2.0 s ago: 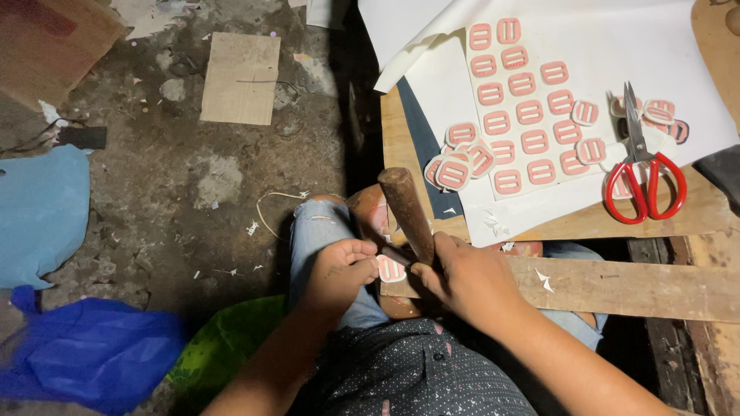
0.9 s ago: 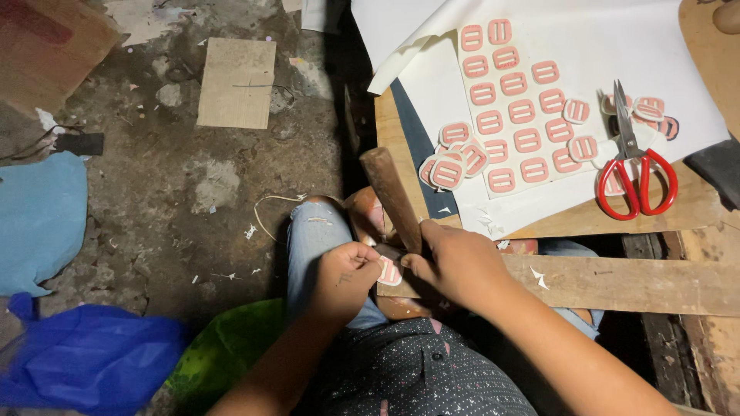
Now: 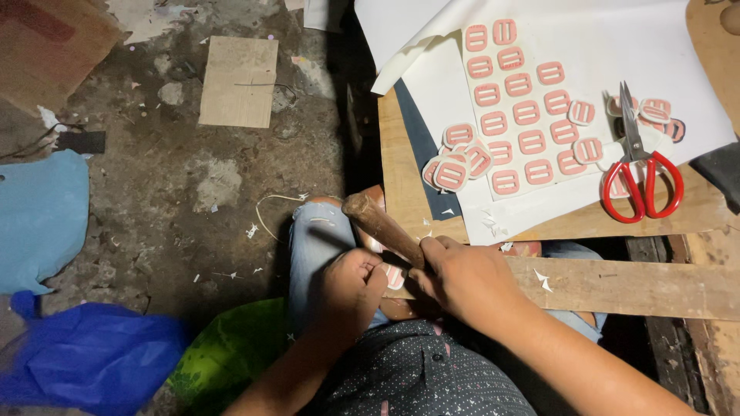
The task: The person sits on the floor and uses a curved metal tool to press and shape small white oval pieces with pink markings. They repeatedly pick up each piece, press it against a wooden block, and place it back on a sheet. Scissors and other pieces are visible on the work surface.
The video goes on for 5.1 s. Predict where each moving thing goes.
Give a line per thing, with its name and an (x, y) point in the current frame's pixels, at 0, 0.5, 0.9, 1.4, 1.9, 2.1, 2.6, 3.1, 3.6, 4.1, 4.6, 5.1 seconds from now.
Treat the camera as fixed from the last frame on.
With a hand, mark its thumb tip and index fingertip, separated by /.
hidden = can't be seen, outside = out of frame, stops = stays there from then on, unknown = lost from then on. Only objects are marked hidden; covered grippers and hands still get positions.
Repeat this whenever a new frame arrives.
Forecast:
wooden-handled metal hammer: (393, 236) (392, 227) (379, 220) (376, 234) (533, 256) (534, 300) (462, 323) (426, 280) (444, 267) (448, 273) (430, 271) (433, 279)
left hand: (380, 273)/(377, 268) (383, 277)/(384, 270) (384, 281)/(385, 276) (379, 277)/(378, 277) (382, 285)/(386, 275) (390, 284)/(382, 274) (399, 272)/(379, 263) (403, 274)/(374, 264) (391, 275)/(391, 251) (382, 271)/(378, 267) (377, 274)/(371, 252) (379, 277)/(385, 258)
right hand: (415, 274)/(434, 259) (413, 268)/(431, 251) (408, 261)/(419, 243) (409, 266)/(418, 244) (471, 266)/(477, 244) (493, 279)/(476, 252) (491, 292)/(467, 281) (430, 305)/(420, 276) (442, 294)/(443, 269) (438, 296)/(439, 273) (430, 302)/(432, 275) (430, 307)/(428, 281)

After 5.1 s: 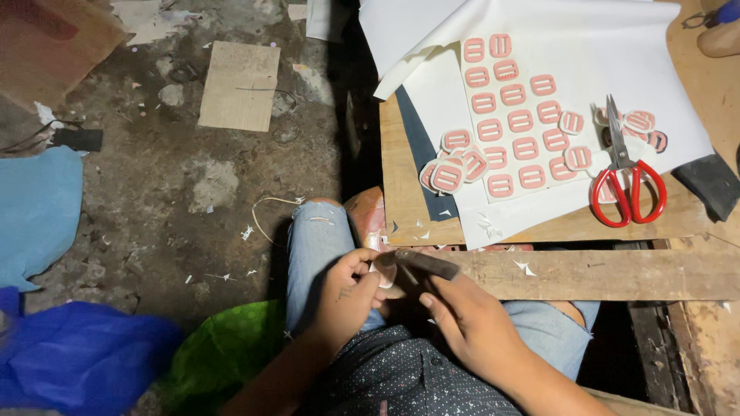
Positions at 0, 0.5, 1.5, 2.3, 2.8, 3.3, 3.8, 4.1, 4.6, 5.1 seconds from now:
wooden-handled metal hammer: (430, 275) (433, 284) (481, 295) stops
white oval buckle piece with pink markings: (383, 273) (382, 273) (463, 277) (647, 136) stops
white oval buckle piece with pink markings: (446, 176) (446, 176) (446, 176) (446, 176) (446, 176) (452, 181) (447, 237) (438, 256) (448, 254) (427, 263)
left hand: (375, 276)/(382, 259) (382, 273)/(378, 262) (435, 298)/(448, 291) unknown
right hand: (427, 304)/(424, 279) (434, 312)/(424, 275) (463, 282)/(461, 262) (655, 154)/(675, 144) (462, 200)/(466, 183) (449, 189)/(458, 180) (464, 239)/(456, 233) (443, 257)/(443, 254) (454, 253)/(447, 251) (438, 279)/(435, 257)

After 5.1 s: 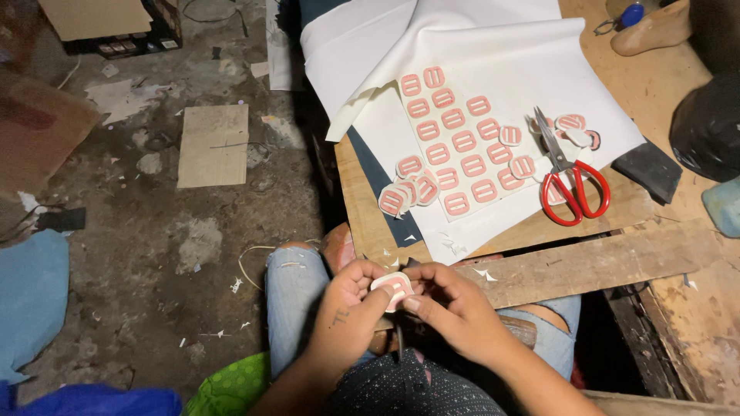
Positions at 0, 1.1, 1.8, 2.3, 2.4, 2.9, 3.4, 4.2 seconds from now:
wooden-handled metal hammer: (439, 318) (409, 276) (355, 253) (361, 254) (364, 246) (359, 237) (358, 241) (343, 244)
white oval buckle piece with pink markings: (392, 290) (368, 300) (367, 304) stops
left hand: (389, 290)/(390, 278) (361, 295)/(361, 286) (361, 295)/(361, 292) (356, 299)/(359, 294) (355, 297)/(360, 293) (360, 297)/(363, 295) (358, 298)/(361, 291) (359, 305)/(364, 303)
right hand: (410, 303)/(405, 282) (400, 302)/(407, 290) (383, 290)/(398, 270) (382, 296)/(402, 279) (384, 291)/(403, 274) (379, 285)/(398, 266) (379, 288)/(398, 268) (374, 285)/(389, 265)

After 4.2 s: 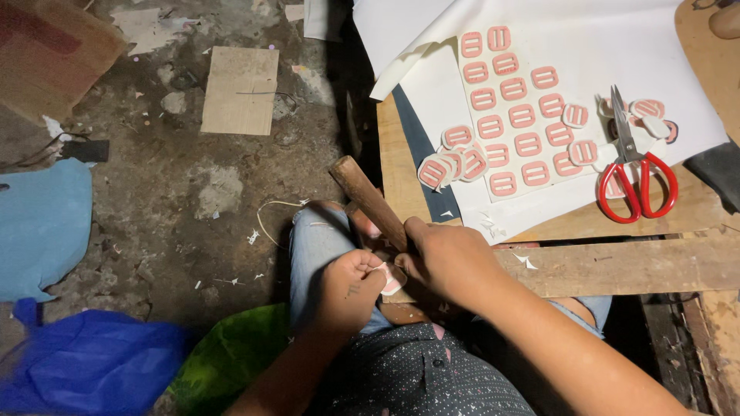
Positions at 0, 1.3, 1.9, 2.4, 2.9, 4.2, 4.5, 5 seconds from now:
wooden-handled metal hammer: (379, 213) (400, 213) (384, 227) (378, 222) (390, 230) (391, 219) (393, 227) (380, 233)
right hand: (403, 258)/(420, 240) (409, 266)/(432, 250) (409, 268)/(426, 252) (408, 265)/(422, 247) (409, 269)/(428, 251) (411, 268)/(428, 248) (414, 270)/(431, 251) (411, 270)/(424, 249)

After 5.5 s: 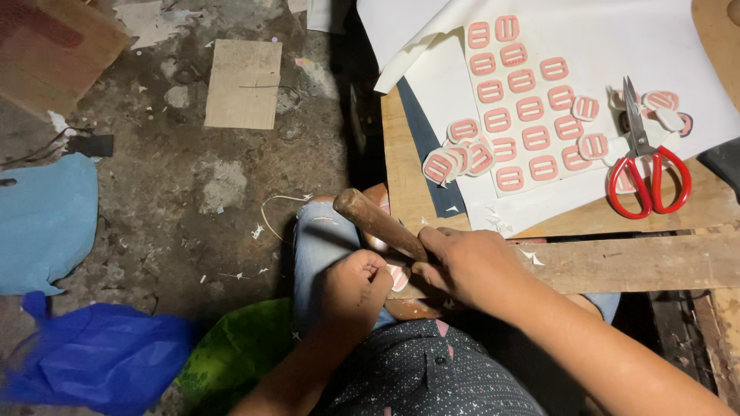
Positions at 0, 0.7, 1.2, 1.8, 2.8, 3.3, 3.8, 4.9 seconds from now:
wooden-handled metal hammer: (388, 230) (391, 223) (398, 225) (409, 233) (399, 217) (401, 253) (393, 226) (395, 217)
right hand: (418, 268)/(432, 249) (416, 265)/(433, 248) (415, 270)/(436, 253) (420, 277)/(443, 262) (415, 267)/(435, 252) (419, 285)/(436, 266) (415, 273)/(435, 258) (423, 260)/(434, 240)

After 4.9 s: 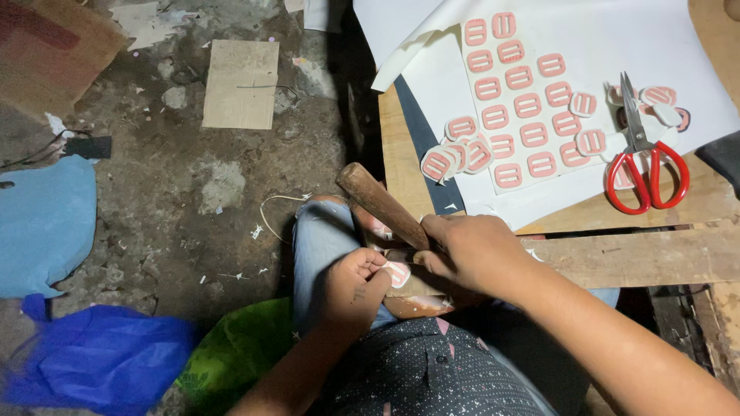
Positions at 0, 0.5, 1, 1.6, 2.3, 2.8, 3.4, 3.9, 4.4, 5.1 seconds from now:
wooden-handled metal hammer: (393, 215) (372, 237) (369, 233) (369, 243) (549, 295) (526, 290) (462, 271) (437, 269) (478, 262) (444, 279)
white oval buckle piece with pink markings: (395, 274) (395, 273) (397, 273) (395, 276) (408, 264) (416, 273) (414, 274) (413, 277) (400, 268) (385, 274)
left hand: (390, 275)/(392, 268) (384, 276)/(382, 271) (386, 274)/(387, 266) (385, 275)/(387, 273) (399, 276)/(396, 270) (408, 267)/(411, 259) (405, 279)/(386, 248) (414, 276)/(385, 248) (393, 278)/(395, 237) (384, 278)/(381, 260)
right hand: (422, 258)/(433, 238) (415, 263)/(424, 245) (412, 261)/(415, 241) (410, 271)/(418, 250) (540, 294)/(529, 250) (503, 322)/(517, 246) (459, 303)/(457, 277) (439, 301)/(431, 270) (468, 287)/(469, 264) (435, 297)/(431, 259)

